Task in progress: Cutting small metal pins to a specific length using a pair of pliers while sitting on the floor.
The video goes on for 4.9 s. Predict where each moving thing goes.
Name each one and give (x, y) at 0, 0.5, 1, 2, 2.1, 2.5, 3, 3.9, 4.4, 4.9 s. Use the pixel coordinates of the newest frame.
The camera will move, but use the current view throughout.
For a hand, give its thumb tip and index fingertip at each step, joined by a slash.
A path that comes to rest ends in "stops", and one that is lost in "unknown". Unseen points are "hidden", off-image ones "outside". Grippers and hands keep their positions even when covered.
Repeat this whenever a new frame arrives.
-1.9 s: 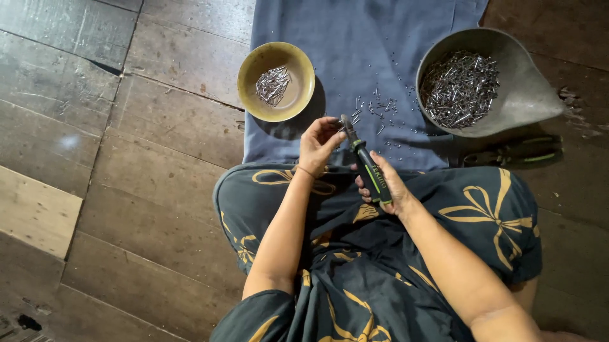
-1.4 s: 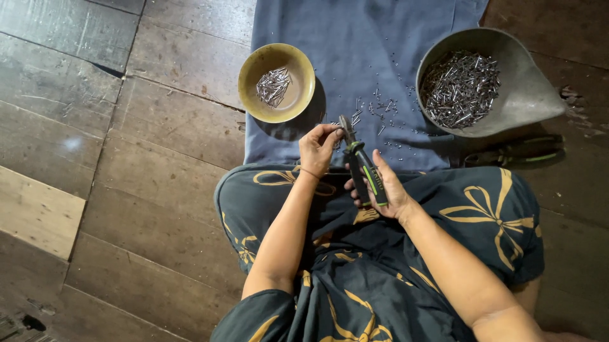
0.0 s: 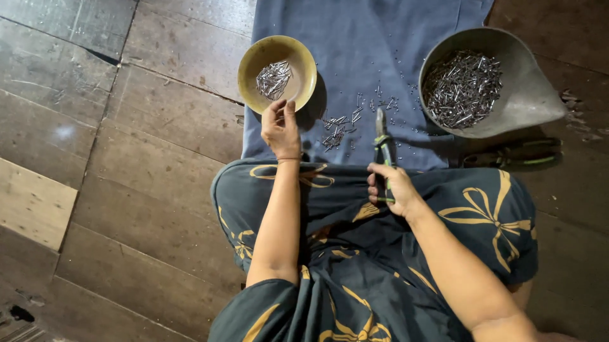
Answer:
black and green cutting pliers: (383, 154) (382, 154) (376, 153) (359, 161) (359, 161) (356, 163) (359, 166) (375, 157) stops
small metal pin: hidden hidden (336, 129) (340, 126) (341, 126) (344, 129) (352, 129) hidden hidden hidden
left hand: (289, 102)/(283, 102) (316, 140)/(319, 141) (339, 134)/(337, 123) (342, 129)/(338, 123) (342, 129)/(340, 125) (345, 130)/(343, 128) (352, 129)/(351, 130) (319, 124)/(325, 112) (325, 119)/(327, 113) (334, 116)/(332, 108)
right hand: (369, 165)/(367, 170) (366, 164)/(366, 168) (378, 157)/(363, 162) (368, 158)/(346, 170) (371, 157)/(345, 169) (375, 154)/(340, 172) (348, 169)/(344, 184) (364, 164)/(360, 170) stops

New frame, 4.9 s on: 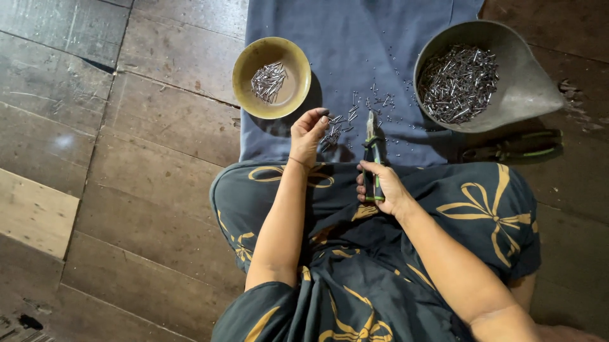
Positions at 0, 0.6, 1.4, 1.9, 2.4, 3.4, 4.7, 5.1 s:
black and green cutting pliers: (373, 154) (376, 153) (375, 153) (375, 153) (375, 146) (358, 160) stops
small metal pin: hidden hidden hidden hidden (319, 122) (327, 128) (344, 128) (347, 128)
left hand: (329, 117)/(327, 109) (303, 122)/(305, 114) (323, 132)/(320, 129) (315, 137)/(316, 119) (320, 127)/(316, 113) (332, 132)/(328, 113) (343, 130)/(342, 126) (345, 129)/(345, 127)
right hand: (360, 163)/(358, 167) (363, 159)/(361, 166) (362, 161)/(361, 166) (361, 161)/(361, 167) (386, 144)/(362, 156) (360, 164)/(366, 155) (381, 149)/(342, 171) (351, 163)/(341, 182)

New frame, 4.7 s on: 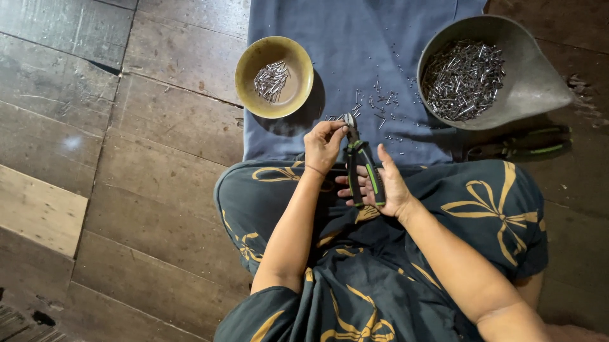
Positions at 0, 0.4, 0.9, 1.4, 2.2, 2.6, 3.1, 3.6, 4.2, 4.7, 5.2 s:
black and green cutting pliers: (359, 159) (359, 162) (360, 163) (390, 145) (382, 148) (382, 148) (381, 147) (379, 140) (361, 154) (363, 150) (359, 154)
small metal pin: hidden hidden hidden hidden hidden hidden hidden (321, 113) (332, 119) (337, 122) (342, 119)
left hand: (346, 127)/(345, 124) (348, 126)/(348, 124) (350, 127)/(351, 126) (293, 106)/(289, 100) (319, 117)/(316, 116) (311, 117)/(313, 101) (318, 121)/(317, 110) (322, 116)/(318, 106) (337, 123)/(330, 106) (341, 128)/(334, 110) (342, 122)/(341, 118)
right hand: (384, 146)/(345, 169) (354, 161)/(344, 180) (349, 170)/(346, 180) (376, 150)/(372, 157) (368, 155)/(367, 160) (367, 154)/(367, 160) (367, 155)/(365, 160) (385, 141)/(373, 146) (359, 159)/(362, 151) (371, 145)/(353, 158) (373, 145)/(347, 163)

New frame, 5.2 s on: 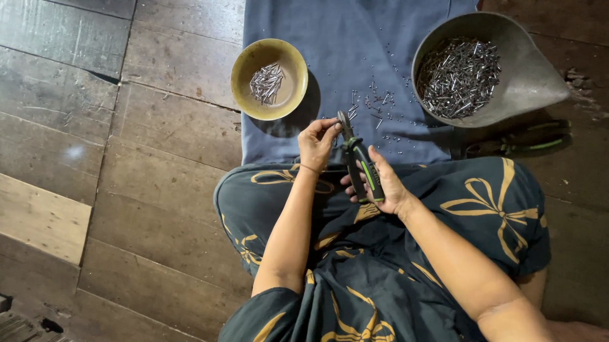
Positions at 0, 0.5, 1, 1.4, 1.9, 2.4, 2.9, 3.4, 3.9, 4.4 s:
black and green cutting pliers: (357, 157) (355, 157) (358, 156) (358, 156) (358, 159) (361, 161) (373, 151) (378, 149) (375, 148) (358, 153)
left hand: (339, 125)/(338, 121) (340, 125)/(340, 122) (340, 125)/(340, 122) (343, 125)/(341, 123) (346, 125)/(344, 124) (352, 126)/(352, 127) (287, 96)/(286, 93) (325, 128)/(320, 128) (332, 134)/(330, 129) (329, 121)/(325, 117)
right hand: (371, 147)/(346, 165) (370, 149)/(344, 165) (362, 157)/(353, 166) (376, 144)/(344, 165) (353, 158)/(348, 176) (347, 172)/(350, 179) (362, 158)/(359, 164) (363, 157)/(366, 164) (364, 152)/(366, 162) (364, 158)/(361, 151)

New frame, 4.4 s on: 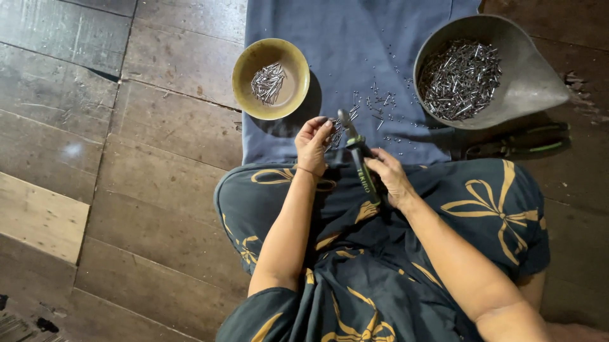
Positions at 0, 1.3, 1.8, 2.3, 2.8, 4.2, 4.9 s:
black and green cutting pliers: (359, 155) (357, 158) (359, 160) (362, 158) (397, 151) (564, 148) outside
small metal pin: (330, 121) (342, 125) (348, 126) (314, 105) hidden hidden hidden
left hand: (330, 123)/(325, 118) (342, 126)/(340, 125) (349, 127)/(348, 127) (314, 104)/(313, 108) (308, 174)/(306, 163) (339, 195)/(338, 179) (416, 220)/(426, 190)
right hand: (365, 159)/(361, 153) (380, 144)/(343, 168) (349, 163)/(345, 179) (350, 164)/(348, 173) (381, 159)/(382, 166) (528, 182)/(539, 181) outside

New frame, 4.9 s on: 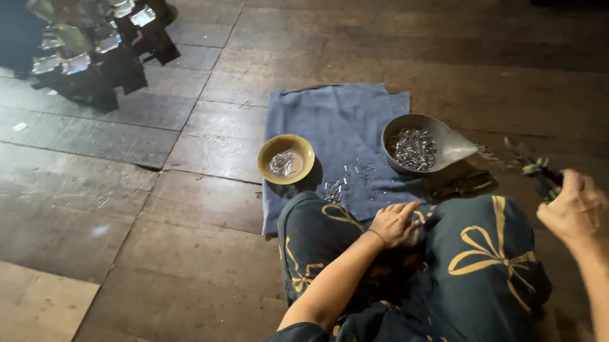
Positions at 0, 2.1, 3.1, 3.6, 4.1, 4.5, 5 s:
black and green cutting pliers: (540, 174) (533, 105) (376, 171) (390, 167) (386, 170) (381, 175) (379, 177)
left hand: (418, 225)/(417, 203) (395, 228)/(395, 228) (331, 197)/(327, 196) (337, 184)/(335, 174) (330, 182)/(329, 179) (331, 194)/(325, 183) (333, 183)/(334, 185)
right hand: (546, 202)/(564, 173) (517, 146)/(525, 118) (380, 193)/(379, 187) (385, 184)/(385, 178) (381, 187)/(383, 183) (383, 194)/(384, 188) (379, 193)/(383, 188)

